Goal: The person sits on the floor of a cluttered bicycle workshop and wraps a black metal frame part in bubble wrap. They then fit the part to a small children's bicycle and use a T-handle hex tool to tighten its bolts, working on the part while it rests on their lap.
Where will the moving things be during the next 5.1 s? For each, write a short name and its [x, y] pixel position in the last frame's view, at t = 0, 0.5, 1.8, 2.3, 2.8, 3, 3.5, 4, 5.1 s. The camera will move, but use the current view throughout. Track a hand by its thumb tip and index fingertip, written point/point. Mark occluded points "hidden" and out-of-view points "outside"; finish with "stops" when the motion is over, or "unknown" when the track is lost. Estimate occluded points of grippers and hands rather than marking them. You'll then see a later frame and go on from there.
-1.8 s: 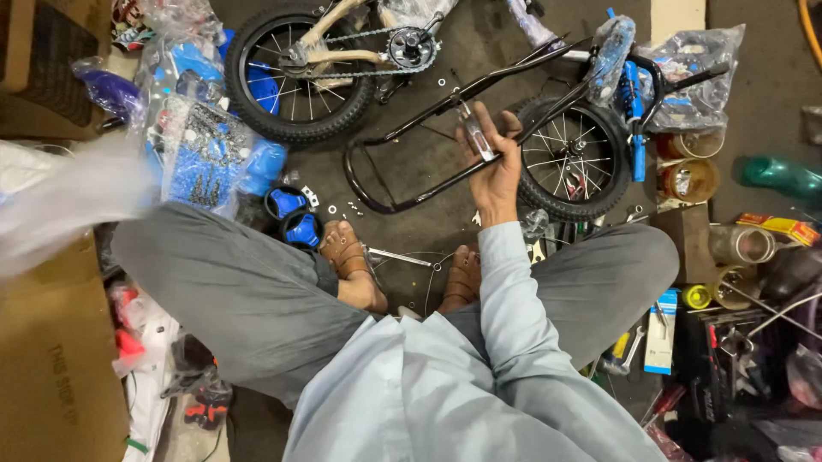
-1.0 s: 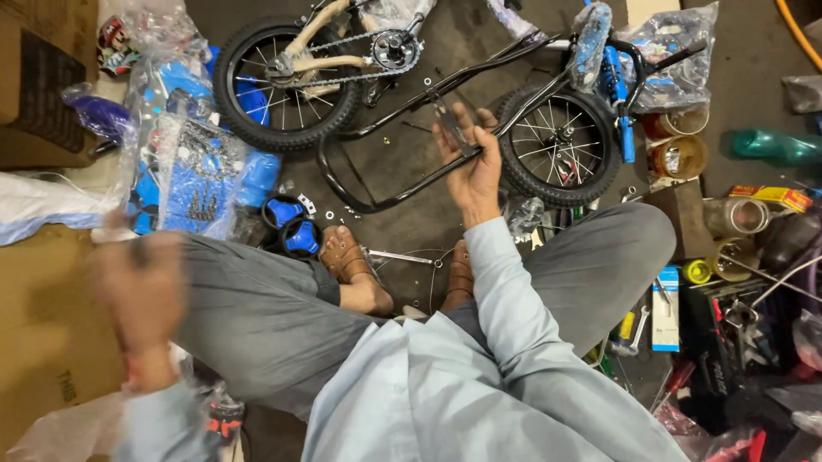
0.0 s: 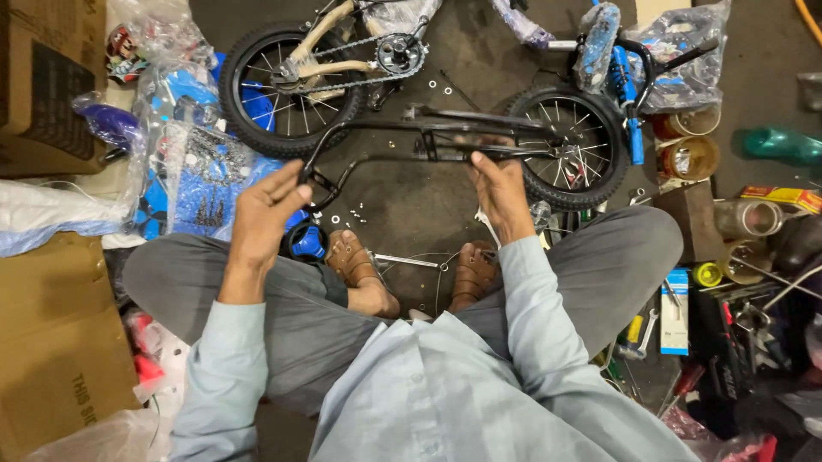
black metal bicycle carrier frame: [421, 139] [421, 170] [382, 179] [395, 175] stops
bubble-wrapped blue and black seat pad: [208, 182] [208, 182] [208, 182] [208, 182] [119, 199] [130, 201] [246, 222] [419, 165] [374, 200]
left hand: [305, 187]/[298, 162] [324, 215]/[323, 193] [338, 188]/[336, 179] [186, 179]/[183, 177] [215, 216]/[174, 208] [217, 213]/[180, 198] [244, 181]/[232, 142] [362, 135]/[375, 116] [397, 147]/[390, 144]
right hand: [475, 152]/[479, 138] [480, 151]/[487, 140] [431, 186]/[430, 185] [436, 198]/[434, 201] [437, 200]/[435, 202] [427, 194]/[423, 195] [404, 160]/[364, 181] [457, 170]/[460, 138] [458, 180]/[436, 174]

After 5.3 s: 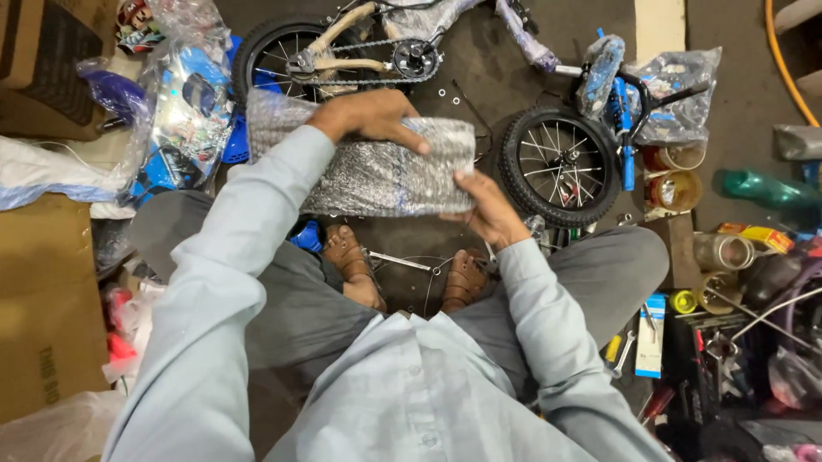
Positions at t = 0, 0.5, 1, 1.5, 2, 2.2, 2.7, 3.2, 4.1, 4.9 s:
bubble-wrapped blue and black seat pad: [372, 167] [432, 101] [417, 106] [411, 106] [402, 178] [391, 225] [391, 241] [411, 252] stops
left hand: [426, 153]/[412, 139] [365, 90]/[364, 78] [377, 105]/[390, 93] [350, 94]/[369, 91] [425, 162]/[416, 114] [435, 172]/[434, 159] [445, 203]/[460, 165] [460, 221]/[462, 212] [456, 216]/[456, 210] [457, 233]/[464, 205]
right hand: [463, 171]/[447, 165] [472, 179]/[463, 152] [493, 177]/[492, 150] [500, 161]/[506, 130] [495, 129]/[482, 118] [481, 158]/[475, 151] [453, 206]/[454, 187] [468, 220]/[475, 212] [475, 231]/[486, 217] [467, 223]/[477, 200]

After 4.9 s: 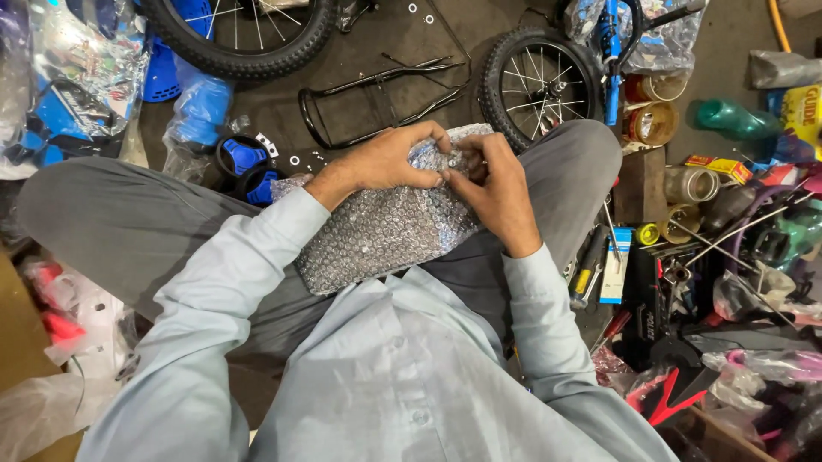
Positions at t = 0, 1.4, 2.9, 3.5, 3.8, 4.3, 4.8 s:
left hand: [437, 185]/[444, 152] [436, 186]/[448, 146] [459, 218]/[445, 144] [450, 209]/[440, 149] [443, 203]/[441, 146] [436, 207]/[440, 146] [435, 207]/[440, 145]
right hand: [448, 175]/[459, 147] [452, 172]/[459, 144] [466, 218]/[464, 194] [467, 232]/[468, 225] [473, 221]/[471, 211] [457, 211]/[468, 189] [453, 219]/[455, 196]

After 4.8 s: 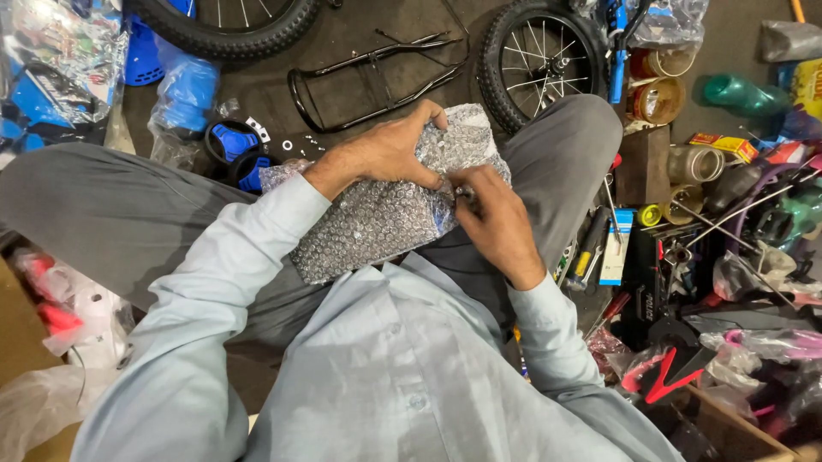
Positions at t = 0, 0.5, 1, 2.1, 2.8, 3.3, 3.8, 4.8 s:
bubble-wrapped blue and black seat pad: [388, 203] [390, 202] [390, 203] [391, 202] [277, 62] [293, 57] [344, 93] [381, 28]
left hand: [433, 189]/[438, 124] [435, 189]/[438, 123] [433, 190]/[438, 124] [436, 186]/[439, 123] outside outside [359, 15]/outside [359, 51]/[346, 18]
right hand: [452, 201]/[453, 177] [455, 201]/[458, 170] [454, 199]/[463, 167] [462, 193]/[462, 180] [423, 109]/[427, 103] [424, 116]/[428, 106] [410, 38]/[388, 33] [418, 111]/[388, 90]

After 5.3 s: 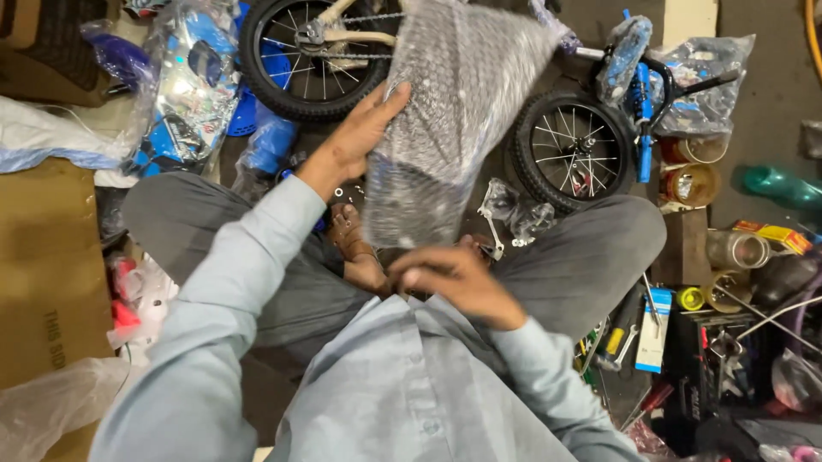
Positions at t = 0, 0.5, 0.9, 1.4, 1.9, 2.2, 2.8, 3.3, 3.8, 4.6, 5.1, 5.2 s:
bubble-wrapped blue and black seat pad: [443, 118] [411, 228] stops
left hand: [405, 87]/[419, 77] [429, 197]/[442, 194] [446, 218]/[438, 194] [444, 204]/[445, 197] [435, 197]/[447, 202] [434, 202]/[441, 206] [433, 204]/[451, 160] [431, 216]/[454, 187] stops
right hand: [411, 265]/[396, 253] [455, 201]/[452, 181] [453, 214]/[450, 193] [462, 222]/[464, 208] [453, 219]/[462, 198] [442, 217]/[454, 198] [455, 214]/[455, 196] [441, 213]/[447, 194] [449, 213]/[454, 190] [446, 213]/[447, 192] [439, 213]/[441, 187] [438, 213]/[442, 189]

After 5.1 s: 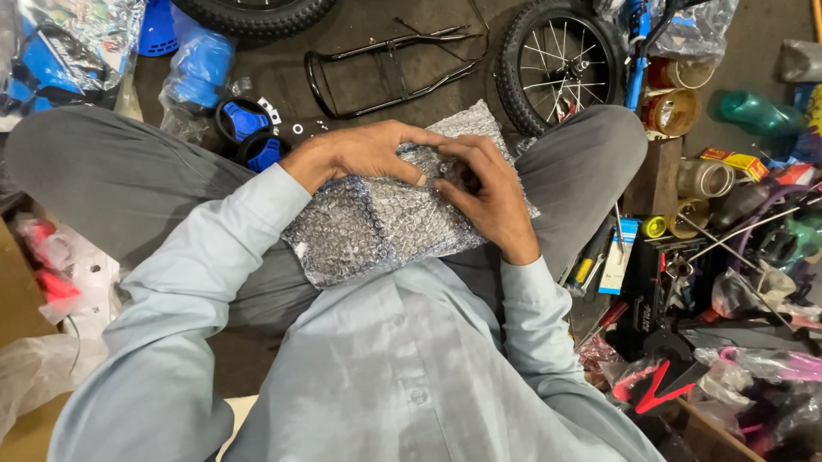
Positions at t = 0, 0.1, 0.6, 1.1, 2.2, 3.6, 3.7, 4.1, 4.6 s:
left hand: [421, 188]/[453, 145] [422, 189]/[454, 144] [420, 191]/[455, 145] [428, 195]/[456, 145] [436, 206]/[447, 143] [426, 209]/[453, 144] stops
right hand: [438, 183]/[441, 154] [435, 181]/[442, 155] [438, 180]/[443, 161] [478, 194]/[476, 175] [455, 221]/[463, 212] [447, 213]/[459, 200] [449, 217]/[453, 202] [446, 215]/[452, 191] [441, 210]/[457, 189]

